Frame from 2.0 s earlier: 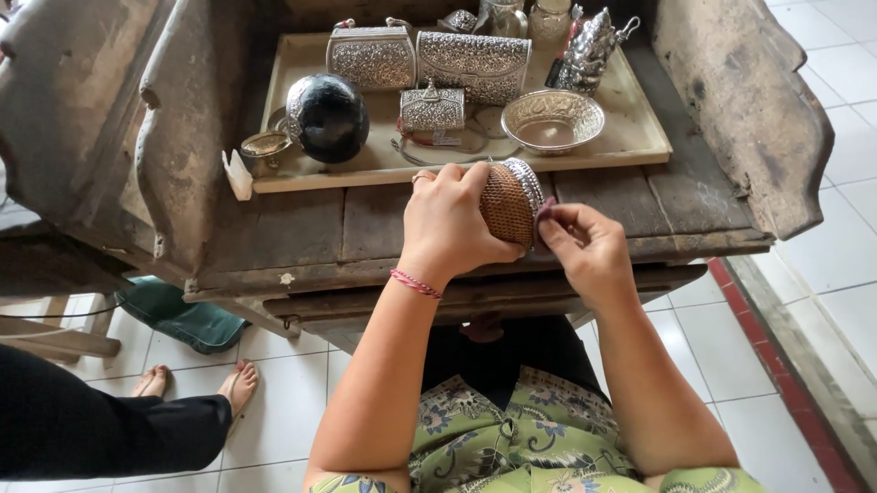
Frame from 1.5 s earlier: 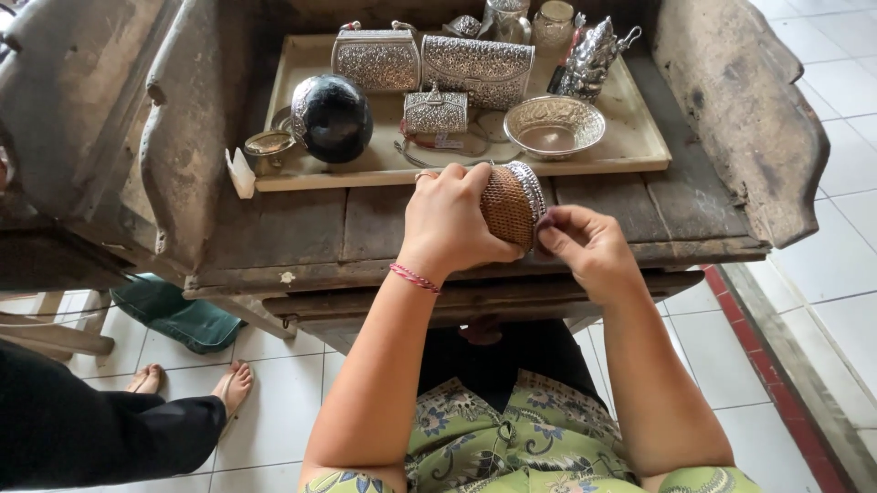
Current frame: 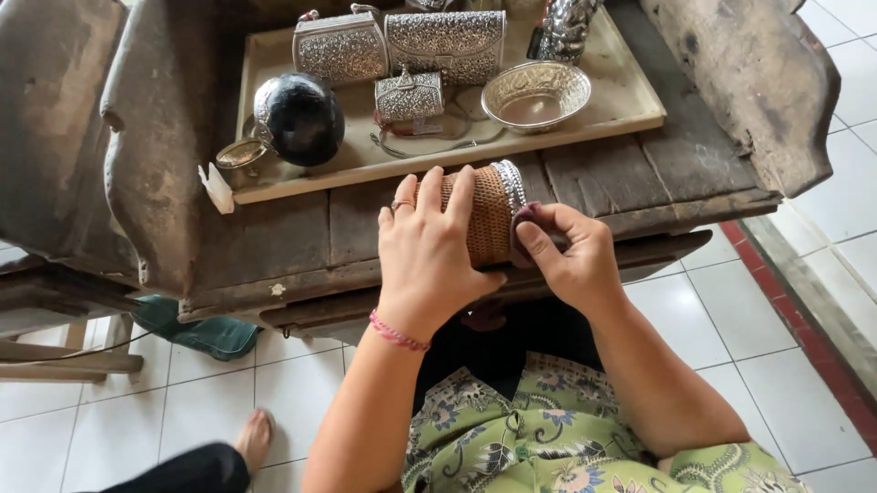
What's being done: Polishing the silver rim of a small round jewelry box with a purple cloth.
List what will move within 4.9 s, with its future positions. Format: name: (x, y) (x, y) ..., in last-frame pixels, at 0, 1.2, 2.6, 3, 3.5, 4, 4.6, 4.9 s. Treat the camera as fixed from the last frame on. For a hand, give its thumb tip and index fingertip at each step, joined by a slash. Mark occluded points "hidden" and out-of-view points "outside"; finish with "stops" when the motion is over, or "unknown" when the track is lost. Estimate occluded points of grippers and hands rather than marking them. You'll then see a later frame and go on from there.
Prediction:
small purple cloth: (529, 227) (527, 211) (516, 190) (524, 194) (525, 214) (523, 203) stops
left hand: (496, 283)/(467, 170) (487, 261)/(457, 166) (487, 260)/(455, 166) (486, 258)/(455, 166) (485, 258)/(453, 165) stops
right hand: (517, 227)/(514, 223) (516, 216)/(517, 209) (514, 173)/(526, 149) (517, 190)/(543, 162) (517, 212)/(545, 166) (516, 210)/(543, 168) (516, 183)/(532, 180) (524, 194)/(541, 192)

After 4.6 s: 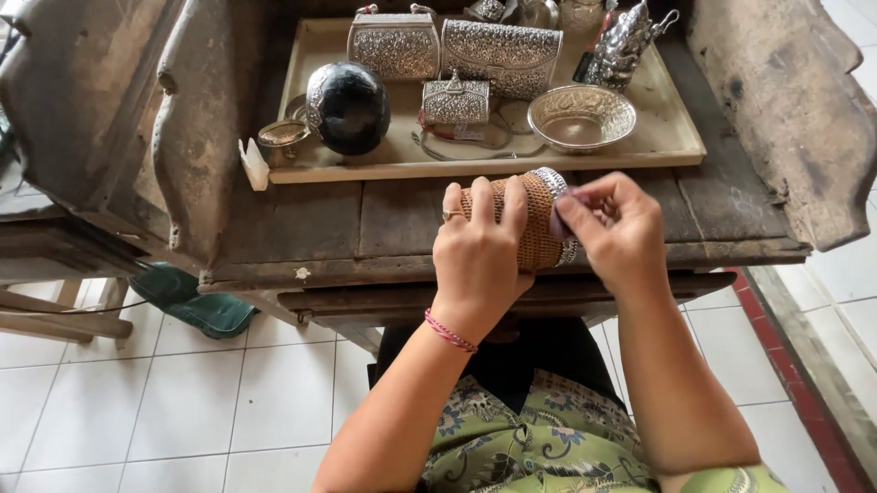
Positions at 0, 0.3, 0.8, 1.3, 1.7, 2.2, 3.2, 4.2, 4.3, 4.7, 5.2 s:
small purple cloth: (562, 214) (565, 218) (564, 204) (560, 201) (563, 213) (570, 230) (570, 235) (571, 237) (569, 232) stops
left hand: (512, 268)/(512, 182) (511, 266)/(512, 183) (514, 267)/(510, 179) (514, 267)/(507, 174) (513, 267)/(507, 176) (512, 266)/(506, 172) (526, 289)/(494, 200) (533, 285)/(494, 199) (531, 285)/(493, 200) (534, 284)/(493, 206) (535, 283)/(494, 207)
right hand: (561, 199)/(577, 199) (567, 211)/(584, 212) (554, 194)/(565, 199) (564, 187)/(575, 174) (563, 206)/(577, 192) (562, 229)/(582, 213) (558, 257)/(583, 202) (563, 229)/(579, 226) (558, 220)/(575, 223) stops

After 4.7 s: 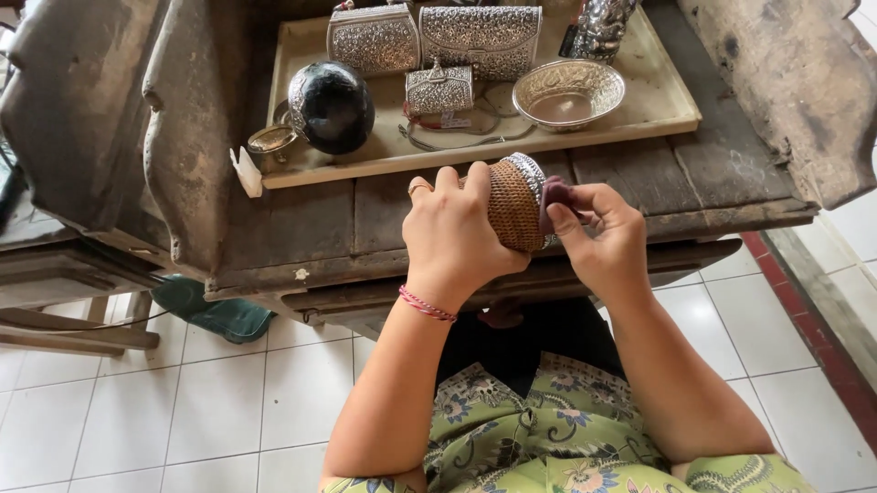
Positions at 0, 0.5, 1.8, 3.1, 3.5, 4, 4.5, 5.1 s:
small purple cloth: (555, 200) (558, 206) (558, 214) (551, 214) (559, 239) (552, 243) (553, 235) (560, 230)
right hand: (551, 204)/(559, 196) (545, 201)/(561, 195) (546, 212)/(568, 192) (540, 208)/(564, 211) (544, 234)/(571, 232) (543, 235)/(571, 241) (540, 228)/(566, 230) (542, 233)/(561, 210)

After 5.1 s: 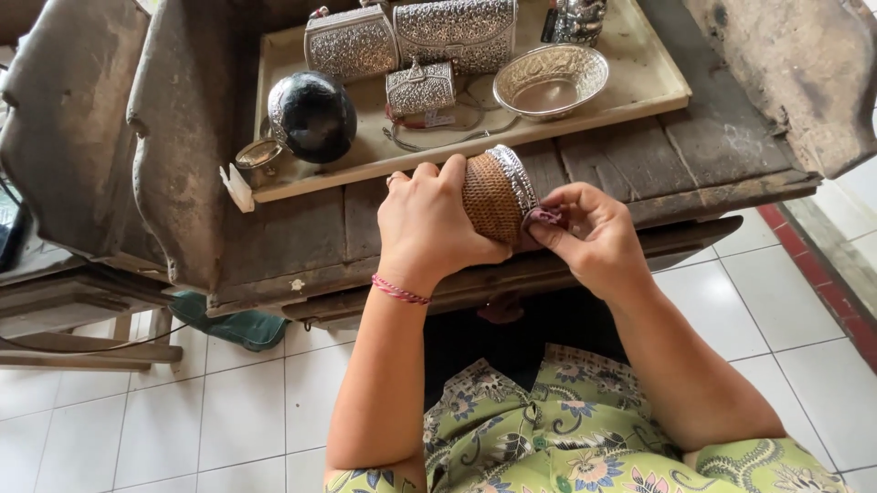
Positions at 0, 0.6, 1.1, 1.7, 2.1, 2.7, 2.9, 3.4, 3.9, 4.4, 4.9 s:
small purple cloth: (544, 222) (542, 231) (535, 199) (536, 218) (527, 181) (530, 199) (534, 217) (536, 220) (534, 219) (534, 215) (533, 205)
left hand: (508, 260)/(458, 188) (507, 263)/(482, 154) (507, 252)/(481, 158) (510, 247)/(476, 159) (507, 246)/(478, 159) (509, 241)/(476, 159) stops
right hand: (527, 227)/(544, 201) (535, 221)/(554, 221) (530, 191)/(554, 200) (536, 209)/(559, 220) (527, 175)/(551, 188) (530, 190)/(556, 202) (534, 202)/(560, 216) (535, 209)/(560, 223) (535, 210)/(557, 222) (534, 208)/(558, 218) (531, 198)/(556, 209)

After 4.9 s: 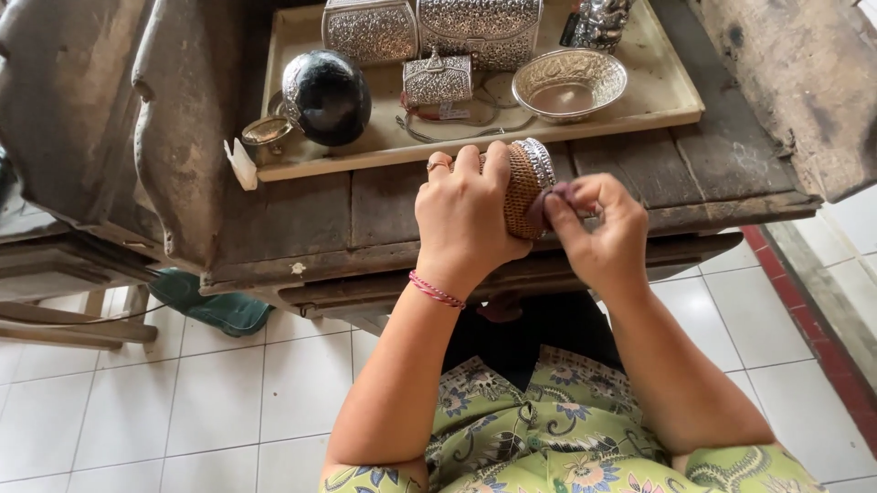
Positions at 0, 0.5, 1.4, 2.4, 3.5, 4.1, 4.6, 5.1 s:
small purple cloth: (550, 204) (549, 197) (547, 184) (548, 191) (553, 218) (550, 214) stops
right hand: (548, 197)/(573, 210) (552, 195)/(567, 204) (549, 176)/(570, 173) (550, 184)/(568, 185) (552, 214)/(564, 212) (556, 203)/(582, 176) (545, 213)/(575, 182) (545, 214)/(574, 186)

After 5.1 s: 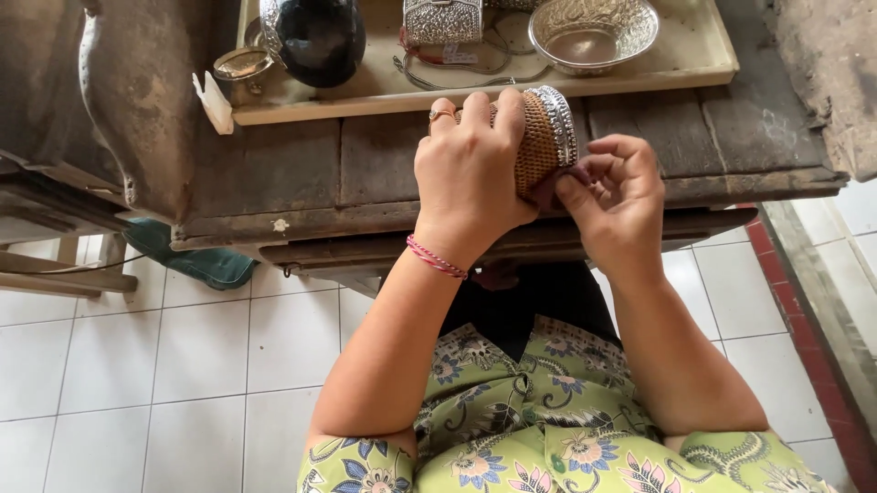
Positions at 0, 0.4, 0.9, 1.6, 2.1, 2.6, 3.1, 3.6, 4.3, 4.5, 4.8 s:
round woven box with silver rim: (529, 142) (526, 144) (524, 142) (533, 163) (534, 156) stops
small purple cloth: (559, 185) (561, 170) (559, 164) (565, 196) (570, 183) (566, 176) (565, 166) (570, 152) (565, 199) (565, 162) (567, 187)
left hand: (534, 204)/(507, 99) (538, 190)/(507, 102) (535, 189)/(506, 104) (532, 231)/(522, 101) (540, 211)/(515, 123) (537, 213)/(515, 118) (531, 214)/(512, 119) (531, 215)/(514, 119) (539, 206)/(515, 114) (532, 208)/(515, 114) (543, 199)/(513, 114)
right hand: (560, 182)/(595, 151) (562, 167)/(586, 142) (559, 162)/(580, 134) (566, 191)/(566, 179) (574, 181)/(624, 133) (572, 176)/(608, 135) (577, 157)/(590, 154) (584, 138)/(596, 151) (580, 184)/(595, 198) (583, 151)/(595, 161) (578, 170)/(594, 189)

